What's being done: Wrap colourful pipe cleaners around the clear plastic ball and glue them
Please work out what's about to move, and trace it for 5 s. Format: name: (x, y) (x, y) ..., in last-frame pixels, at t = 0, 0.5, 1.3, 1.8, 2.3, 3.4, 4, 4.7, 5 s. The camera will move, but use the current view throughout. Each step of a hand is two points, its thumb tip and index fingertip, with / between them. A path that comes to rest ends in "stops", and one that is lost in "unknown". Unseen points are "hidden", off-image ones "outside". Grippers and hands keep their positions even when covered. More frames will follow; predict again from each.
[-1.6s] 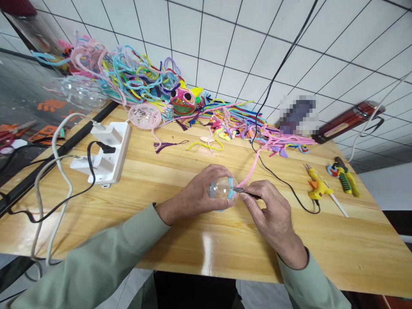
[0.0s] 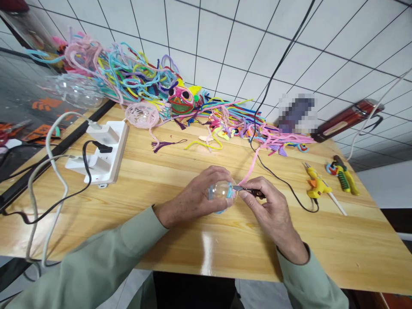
right hand: (242, 190)/(241, 192) (241, 188)/(239, 193) (244, 185)/(247, 190) (247, 192)/(237, 187) stops

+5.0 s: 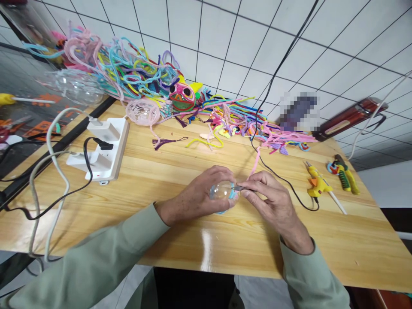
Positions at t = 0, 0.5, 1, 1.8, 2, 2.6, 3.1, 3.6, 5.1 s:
pink pipe cleaner: (256, 165) (256, 164) (255, 169) (247, 165) (246, 163) (241, 160) (240, 160) (241, 160) (237, 154)
black thread snips: (248, 190) (250, 186) (261, 197) hidden hidden hidden hidden (252, 190) (248, 186)
left hand: (235, 203)/(237, 187) (233, 202)/(236, 186) (235, 201)/(235, 185) (232, 202)/(238, 187) (233, 202)/(238, 186) (232, 202)/(237, 183) (233, 203)/(237, 184) (231, 201)/(234, 181) (229, 198)/(233, 178)
right hand: (243, 189)/(236, 186) (249, 185)/(242, 182) (254, 196)/(253, 187) (236, 180)/(239, 187) (236, 179)/(239, 186) (232, 180)/(237, 184) (233, 181)/(237, 185) (251, 188)/(247, 185) (248, 187)/(249, 189)

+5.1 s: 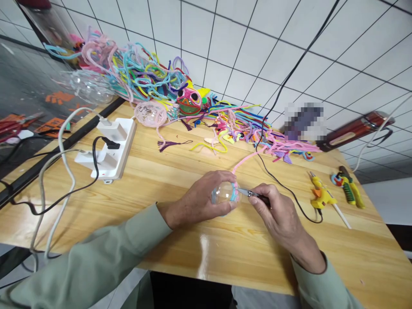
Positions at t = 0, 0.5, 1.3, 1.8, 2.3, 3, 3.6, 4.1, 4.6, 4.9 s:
right hand: (251, 195)/(252, 197) (250, 196)/(250, 199) (249, 196)/(250, 199) (249, 195)/(250, 197) (249, 194)/(249, 196) (252, 193)/(252, 194) (252, 199)/(255, 201) (248, 199)/(249, 202) (247, 198)/(249, 201) (246, 200)/(243, 191)

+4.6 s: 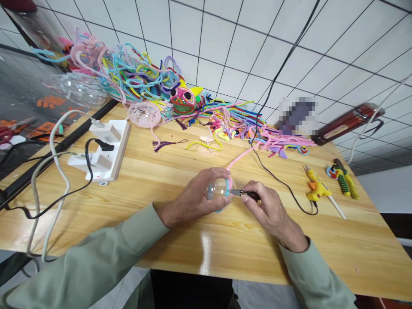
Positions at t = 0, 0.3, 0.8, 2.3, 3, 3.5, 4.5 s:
black thread snips: (245, 193) (245, 191) (247, 186) (240, 185) (241, 189) (241, 188) (238, 183)
right hand: (242, 193)/(244, 196) (242, 195)/(238, 186) (237, 190)/(234, 185) (242, 190)/(230, 183) (237, 190)/(236, 193) (237, 190)/(237, 193) (238, 184)/(236, 188)

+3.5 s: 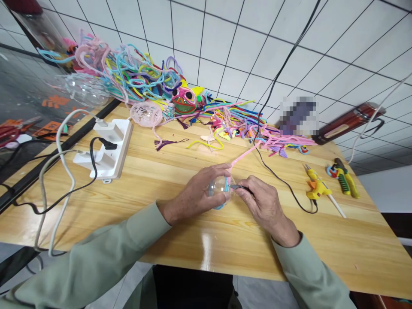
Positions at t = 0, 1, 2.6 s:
pink pipe cleaner: (241, 156) (241, 158) (246, 164)
black thread snips: (241, 186) (238, 181) (259, 188)

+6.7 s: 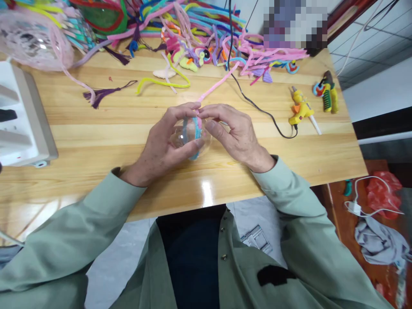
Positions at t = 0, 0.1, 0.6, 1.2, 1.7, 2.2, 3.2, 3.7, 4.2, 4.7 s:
clear plastic ball with blue pipe cleaner band: (193, 136) (193, 137) (194, 136) (194, 136) (193, 137) (179, 126) (157, 113) (168, 110) (173, 114) (180, 121)
pink pipe cleaner: (216, 85) (215, 86) (216, 87) (215, 87) (208, 88) (212, 102) (188, 115) (190, 150) (189, 154) (198, 150)
left hand: (203, 147)/(199, 115) (203, 147)/(200, 114) (204, 147)/(201, 118) (204, 147)/(197, 116) (190, 138)/(194, 107) (162, 110)/(178, 93) (100, 68)/(164, 79) (139, 90)/(157, 71) (174, 115)/(167, 76) (194, 149)/(170, 76)
right hand: (205, 126)/(194, 122) (204, 128)/(195, 122) (204, 128)/(195, 123) (208, 133)/(199, 95) (203, 154)/(187, 93) (230, 122)/(224, 68) (184, 118)/(191, 118) (185, 147)/(180, 123) (184, 132)/(184, 116) (191, 128)/(187, 110)

